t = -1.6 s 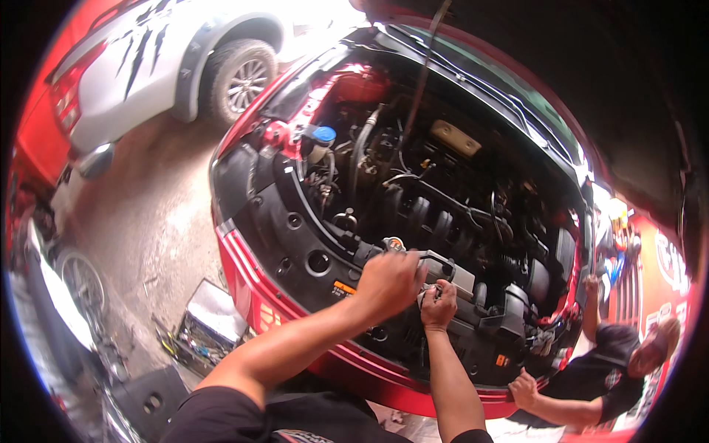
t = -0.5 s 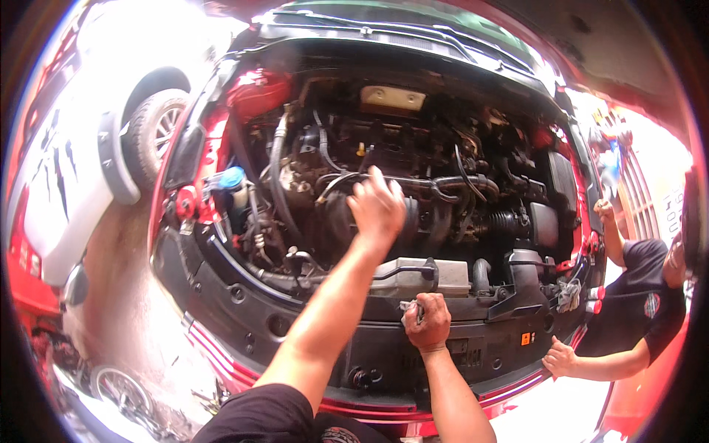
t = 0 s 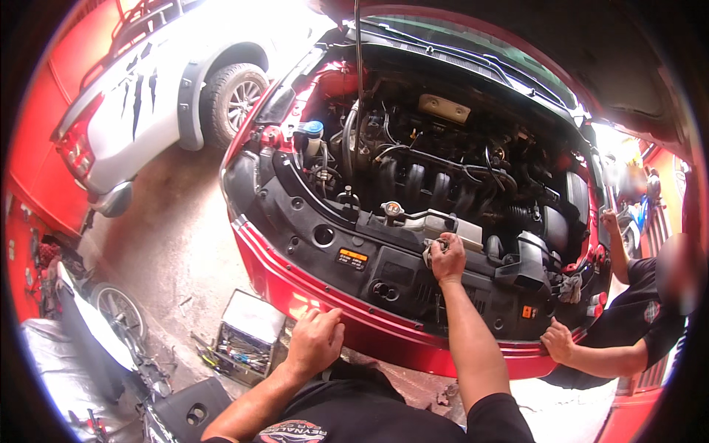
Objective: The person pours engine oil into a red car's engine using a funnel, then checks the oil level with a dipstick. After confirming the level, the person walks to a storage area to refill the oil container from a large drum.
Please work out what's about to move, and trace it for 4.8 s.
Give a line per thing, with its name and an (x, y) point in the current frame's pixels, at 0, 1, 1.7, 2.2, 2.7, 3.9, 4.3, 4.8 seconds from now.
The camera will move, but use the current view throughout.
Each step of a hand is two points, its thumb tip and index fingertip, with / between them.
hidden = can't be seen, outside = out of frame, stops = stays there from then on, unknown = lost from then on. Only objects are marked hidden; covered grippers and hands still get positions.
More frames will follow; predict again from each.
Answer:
small grey rag: (434, 250) hidden (410, 366) (418, 316) (418, 299) (411, 288) (332, 395) outside
left hand: (341, 324)/(342, 311) (420, 387)/(416, 372) (327, 376)/(317, 370) outside outside outside outside outside
right hand: (438, 244)/(444, 238) (410, 394)/(418, 361) (403, 346)/(395, 340) (415, 286)/(404, 295) (409, 285)/(407, 273) (406, 280)/(402, 270) (332, 401)/(326, 384) outside

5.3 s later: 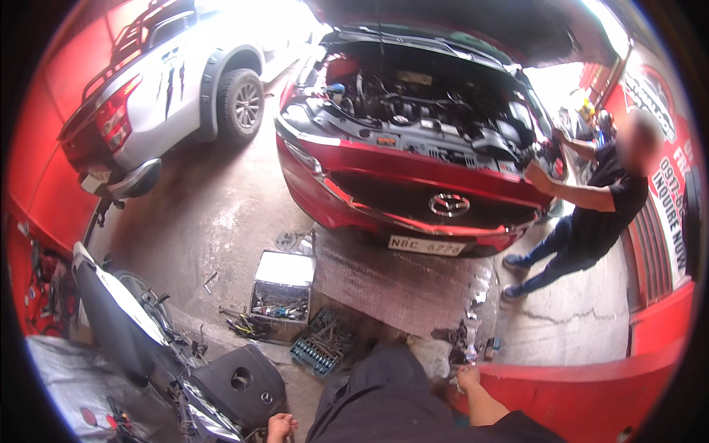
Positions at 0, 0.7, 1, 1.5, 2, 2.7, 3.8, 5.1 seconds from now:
gold plastic oil jug: (401, 418) (401, 418) (401, 418) (401, 418) (400, 416) hidden (408, 415) (301, 335)
small grey rag: (458, 377) (437, 409) (417, 418) (390, 430) (385, 428) (438, 408) (396, 425) (374, 406)
left hand: (291, 416)/(293, 417) (282, 393)/(280, 392) (316, 399)/(311, 399) (332, 395)/(326, 391) (318, 396)/(311, 395) (330, 401)/(323, 397) (307, 420)/(301, 416) (305, 382)/(296, 369)
right hand: (459, 372)/(461, 371) (440, 393)/(439, 400) (403, 424)/(404, 424) (403, 425)/(399, 428) (405, 424)/(391, 423) (443, 395)/(440, 397) (406, 420)/(403, 426) (369, 416)/(365, 407)

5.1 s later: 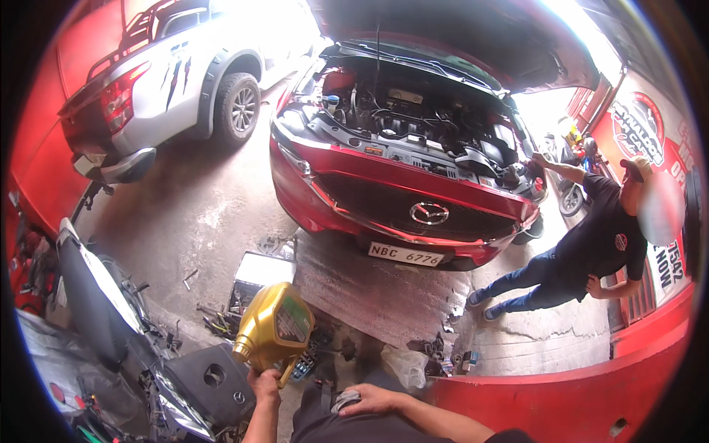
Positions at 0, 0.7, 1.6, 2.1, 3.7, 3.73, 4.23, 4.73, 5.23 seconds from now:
gold plastic oil jug: (275, 327) (285, 373) (263, 385) outside (215, 391) (208, 383) hidden hidden hidden
small grey rag: (347, 400) (311, 359) (351, 323) (375, 335) (196, 221) (185, 219) (122, 209) (119, 189) (79, 213)
left hand: (277, 373)/(268, 361) (317, 424)/(309, 414) (289, 434)/(274, 428) outside (202, 339)/(206, 347) (197, 332)/(201, 341) (158, 283)/(160, 291) (121, 253)/(123, 259) (97, 243)/(98, 248)
right hand: (342, 410)/(337, 402) (321, 348)/(301, 337) (353, 324)/(352, 325) (361, 335)/(368, 338) (192, 223)/(196, 223) (183, 220)/(187, 220) (122, 210)/(124, 209) (117, 190)/(117, 191) (80, 212)/(79, 214)

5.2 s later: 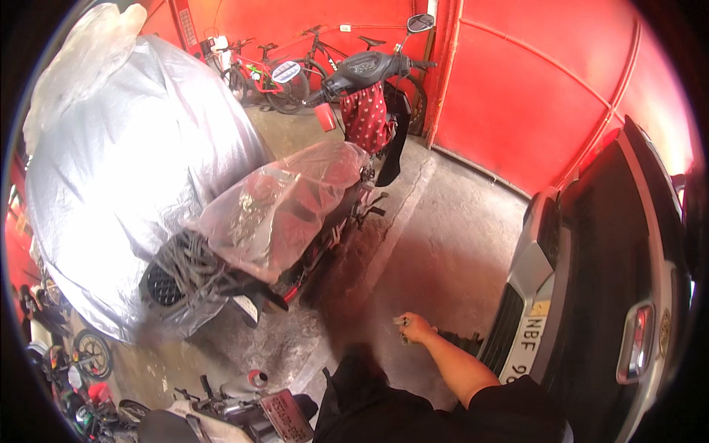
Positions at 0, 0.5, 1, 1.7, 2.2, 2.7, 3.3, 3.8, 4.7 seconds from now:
gold plastic oil jug: hidden hidden (370, 268) (428, 182) (455, 157) (449, 131) (431, 111) (425, 111) (336, 53)
small grey rag: (401, 324) (463, 333) (495, 209) (474, 129) hidden hidden hidden hidden (301, 89)
left hand: (303, 421)/(296, 422) (320, 350)/(312, 352) (375, 280)/(367, 283) (436, 185)/(433, 189) (463, 153)/(464, 159) (450, 125)/(454, 132) (431, 105)/(437, 112) (424, 104)/(429, 109) (336, 50)/(336, 55)
right hand: (400, 330)/(401, 321) (461, 327)/(461, 328) (497, 193)/(494, 204) (471, 127)/(471, 127) (414, 101)/(412, 101) (385, 101)/(382, 105) (358, 94)/(358, 97) (347, 78)/(351, 76) (300, 88)/(302, 91)

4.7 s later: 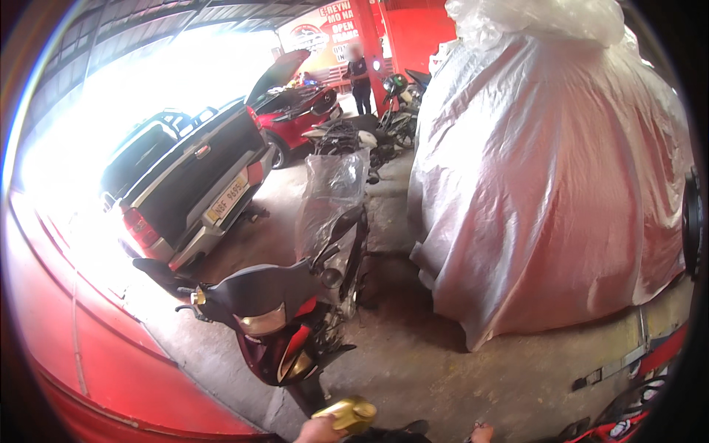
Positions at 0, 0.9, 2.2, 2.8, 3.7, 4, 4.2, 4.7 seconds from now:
gold plastic oil jug: (348, 416) (559, 351) (604, 335) (610, 365) (613, 402) (633, 377) (661, 337) hidden
small grey rag: (479, 426) hidden hidden hidden (596, 410) (621, 379) (652, 342) hidden
left hand: (353, 430)/(351, 417) (548, 357)/(547, 348) (599, 352)/(607, 346) (548, 364)/(537, 366) (538, 339)/(533, 336) (592, 319)/(587, 316) (623, 301)/(619, 300) (682, 270)/(681, 271)
right hand: (480, 422)/(478, 429) (560, 355)/(548, 357) (587, 368)/(584, 363) (631, 345)/(629, 343) (608, 398)/(604, 403) (630, 369)/(627, 374) (658, 333)/(655, 338) unknown

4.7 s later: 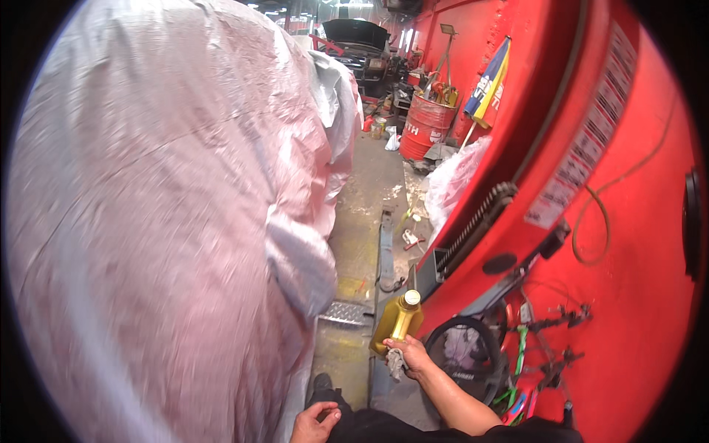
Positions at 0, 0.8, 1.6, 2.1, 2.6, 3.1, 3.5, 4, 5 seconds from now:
gold plastic oil jug: (397, 323) (379, 162) (395, 116) (375, 108) (373, 97) (363, 79) (364, 74) (372, 73) (378, 66)
small grey rag: (395, 362) (382, 173) hidden hidden hidden hidden hidden hidden hidden
left hand: (344, 414)/(341, 406) (344, 198)/(340, 204) (362, 136)/(360, 139) (353, 114)/(352, 119) (342, 103)/(341, 108) (352, 76)/(350, 75) (358, 74)/(357, 73) (367, 71)/(364, 73) (371, 66)/(371, 66)
right hand: (392, 339)/(393, 337) (378, 164)/(379, 166) (398, 121)/(399, 120) (380, 109)/(381, 109) (374, 97)/(377, 98) (363, 80)/(364, 80) (362, 74)/(364, 74) (369, 73)/(371, 73) (378, 66)/(378, 66)

